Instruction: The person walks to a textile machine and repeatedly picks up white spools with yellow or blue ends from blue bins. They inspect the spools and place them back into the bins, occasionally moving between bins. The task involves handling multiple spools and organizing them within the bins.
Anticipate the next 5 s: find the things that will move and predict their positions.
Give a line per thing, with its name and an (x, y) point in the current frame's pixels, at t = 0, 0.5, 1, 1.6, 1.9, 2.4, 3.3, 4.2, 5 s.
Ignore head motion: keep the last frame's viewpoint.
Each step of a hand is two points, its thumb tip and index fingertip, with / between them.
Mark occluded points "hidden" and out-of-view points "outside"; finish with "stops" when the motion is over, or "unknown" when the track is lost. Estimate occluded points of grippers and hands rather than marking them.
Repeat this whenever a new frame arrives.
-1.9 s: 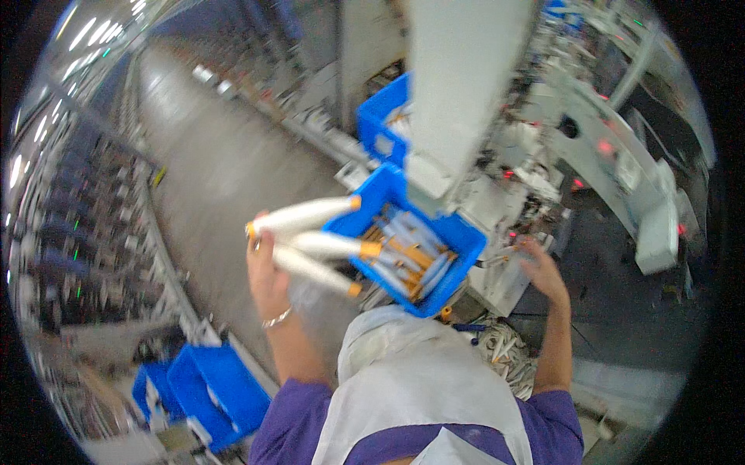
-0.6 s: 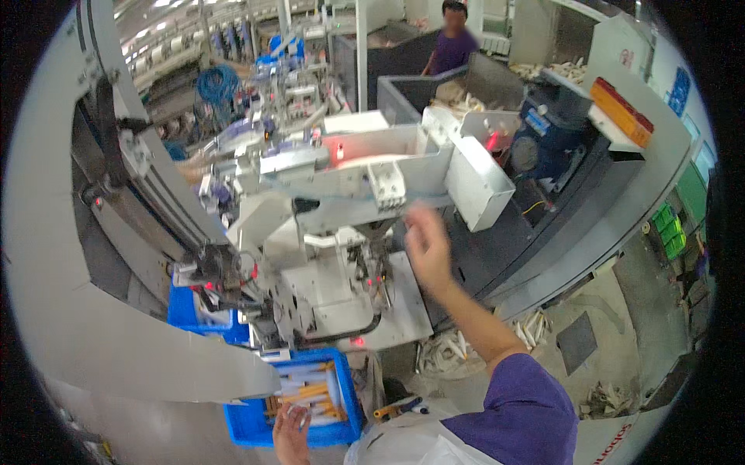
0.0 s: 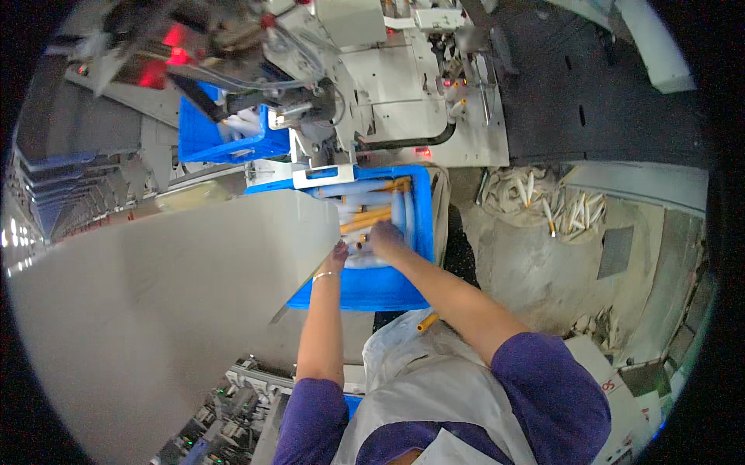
bunch of white yarn spools with yellow ends: hidden hidden hidden hidden hidden hidden (363, 359) (305, 393) (283, 380)
left hand: (337, 239)/(336, 239) (310, 225)/(309, 216) (337, 223)/(339, 201) (343, 235)/(350, 215) (349, 245)/(348, 223) (327, 256)/(316, 235) (330, 372)/(317, 343) (237, 412)/(232, 383) (229, 406)/(223, 381)
right hand: (381, 234)/(383, 226) (396, 215)/(410, 206) (370, 210)/(374, 197) (367, 205)/(369, 198) (356, 202)/(357, 194) (348, 212)/(348, 205) (361, 348)/(348, 293) (553, 218)/(547, 234) (422, 325)/(424, 329)

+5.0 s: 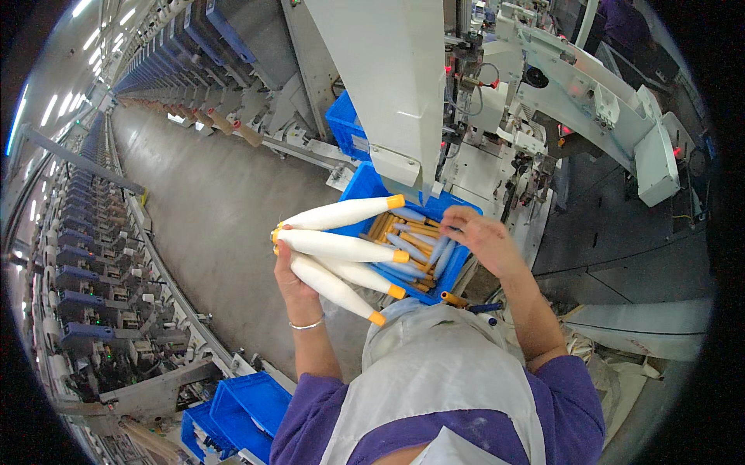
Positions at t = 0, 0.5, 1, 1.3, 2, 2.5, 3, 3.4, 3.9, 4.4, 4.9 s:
bunch of white yarn spools with yellow ends: (339, 253) (339, 253) (320, 248) (338, 239) (305, 241) (283, 250) (312, 244) (319, 245) (301, 240) (354, 234) (442, 273)
left hand: (277, 243)/(287, 227) (272, 246)/(282, 225) (263, 248)/(268, 229) (276, 242)/(283, 221) (246, 253)/(252, 231) (231, 270)/(234, 250) (255, 256)/(260, 235) (263, 253)/(269, 234) (243, 253)/(248, 234) (304, 233)/(311, 202) (415, 236)/(432, 222)
right hand: (474, 232)/(471, 241) (386, 275)/(379, 260) (492, 235)/(488, 237) (370, 289)/(355, 293) (414, 280)/(407, 257) (416, 284)/(416, 282) (388, 294)/(385, 274) (383, 286)/(391, 283) (547, 224)/(549, 216) (466, 222)/(463, 181) (457, 320)/(434, 305)

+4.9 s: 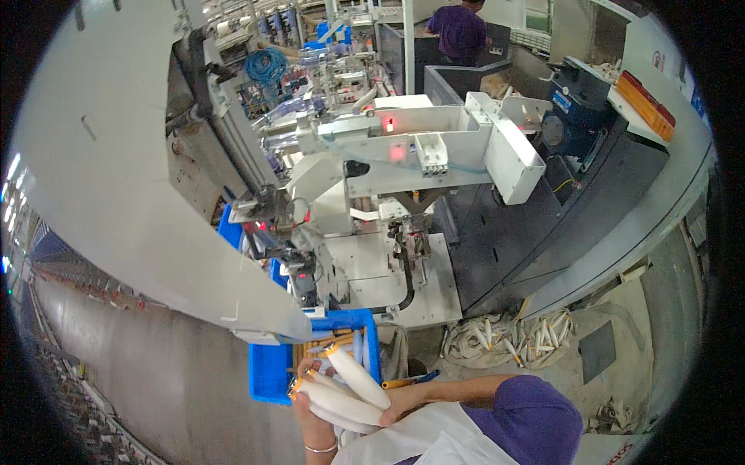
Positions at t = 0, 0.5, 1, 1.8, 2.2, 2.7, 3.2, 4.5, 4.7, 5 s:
bunch of white yarn spools with yellow ends: (343, 395) (493, 66) hidden hidden hidden hidden hidden hidden hidden hidden
bunch of white yarn spools with yellow ends: hidden hidden hidden (303, 407) (314, 397) (324, 382) (306, 389) (268, 431) (260, 440) (269, 436)
left hand: (295, 388)/(311, 363) (323, 356)/(331, 340) (301, 382)/(301, 380) (291, 378)/(286, 373) (285, 361)/(281, 360) (311, 352)/(309, 353) (263, 364)/(268, 364) (222, 432)/(232, 419) (215, 447)/(222, 435) (224, 449)/(228, 429)
right hand: (382, 419)/(362, 414) (512, 88)/(503, 83) (334, 350)/(330, 347) (319, 375)/(330, 371) (350, 363)/(357, 359) (363, 371)/(377, 363) (331, 349)/(334, 336) (275, 414)/(277, 407) (334, 371)/(342, 377) (360, 323)/(366, 335)

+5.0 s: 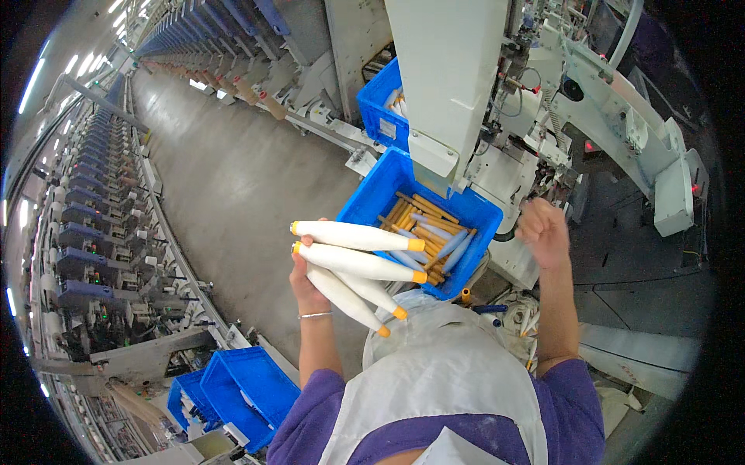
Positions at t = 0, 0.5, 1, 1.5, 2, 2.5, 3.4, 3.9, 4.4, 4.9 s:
bunch of white yarn spools with yellow ends: (354, 267) (355, 274) (350, 276) (360, 267) (334, 260) (350, 265) (337, 266) (335, 262) (352, 272) (338, 264)
left hand: (291, 256)/(311, 236) (295, 265)/(315, 248) (292, 260)/(310, 253) (299, 243)/(324, 223) (283, 245)/(297, 234) (298, 243)/(313, 233) (273, 251)/(292, 240) (274, 248)/(289, 235) (295, 245)/(311, 237) (280, 245)/(296, 235)
right hand: (544, 208)/(537, 223) (400, 248)/(384, 259) (479, 231)/(487, 246) (403, 246)/(395, 232) (474, 241)/(467, 222) (355, 268)/(357, 251) (441, 224)/(436, 227) (501, 215)/(498, 211) (380, 276)/(382, 274) (468, 243)/(466, 231)

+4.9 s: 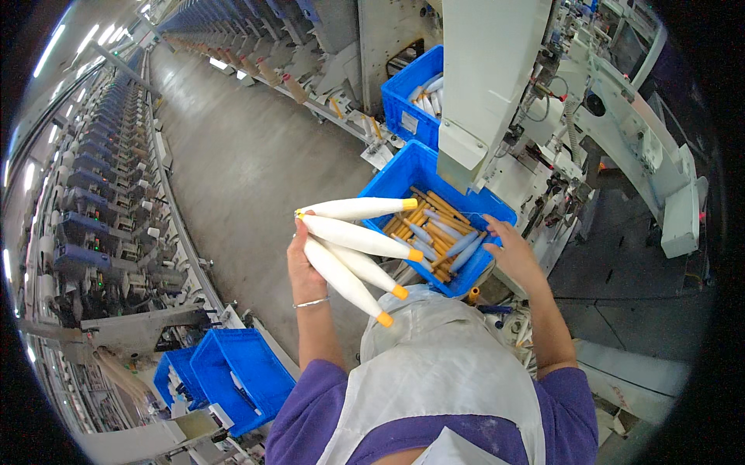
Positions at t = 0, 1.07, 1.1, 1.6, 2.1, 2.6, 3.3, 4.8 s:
bunch of white yarn spools with yellow ends: (355, 246) (354, 244) (355, 244) (363, 255) (330, 250) (349, 245) (359, 234) (315, 216)
left hand: (298, 220)/(314, 213) (294, 223)/(311, 212) (298, 222)/(314, 212) (307, 225)/(324, 217) (268, 235)/(283, 222) (286, 221)/(304, 208) (301, 221)/(315, 203) (250, 230)/(259, 212)
right hand: (485, 240)/(484, 228) (452, 247)/(454, 260) (450, 245)/(451, 256) (417, 258)/(414, 252) (578, 217)/(571, 213) (492, 246)/(490, 250) (381, 263)/(378, 263) (570, 236)/(565, 242)

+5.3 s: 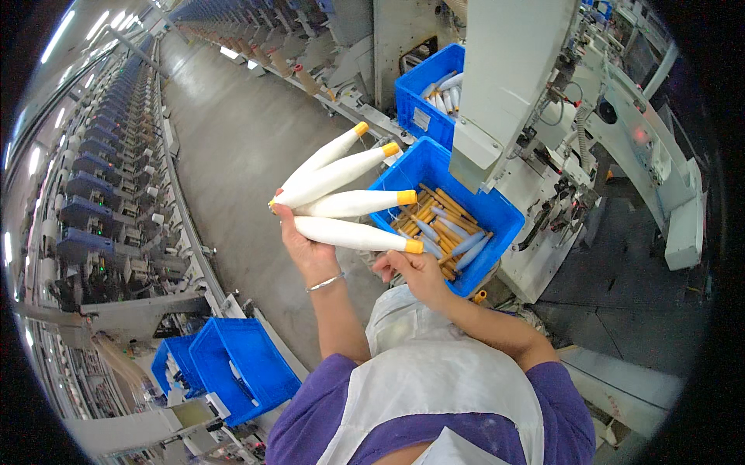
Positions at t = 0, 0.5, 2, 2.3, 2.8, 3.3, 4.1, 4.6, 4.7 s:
bunch of white yarn spools with yellow ends: (343, 195) (330, 198) (337, 209) (350, 226) (367, 213) (330, 209) (320, 208) (334, 197) (321, 201)
left hand: (275, 207)/(285, 189) (264, 214)/(270, 193) (272, 218)/(280, 198) (283, 210)/(296, 193) (298, 184)/(314, 171) (271, 194)/(282, 183) (264, 188)/(278, 179) (278, 171)/(290, 163) (265, 181)/(277, 173)
right hand: (389, 255)/(377, 262) (597, 248)/(598, 241) (603, 251)/(602, 241) (635, 312)/(635, 304) (431, 303)/(417, 283) (630, 338)/(630, 329) (626, 329)/(629, 320) (491, 267)/(485, 264) (584, 276)/(578, 271)

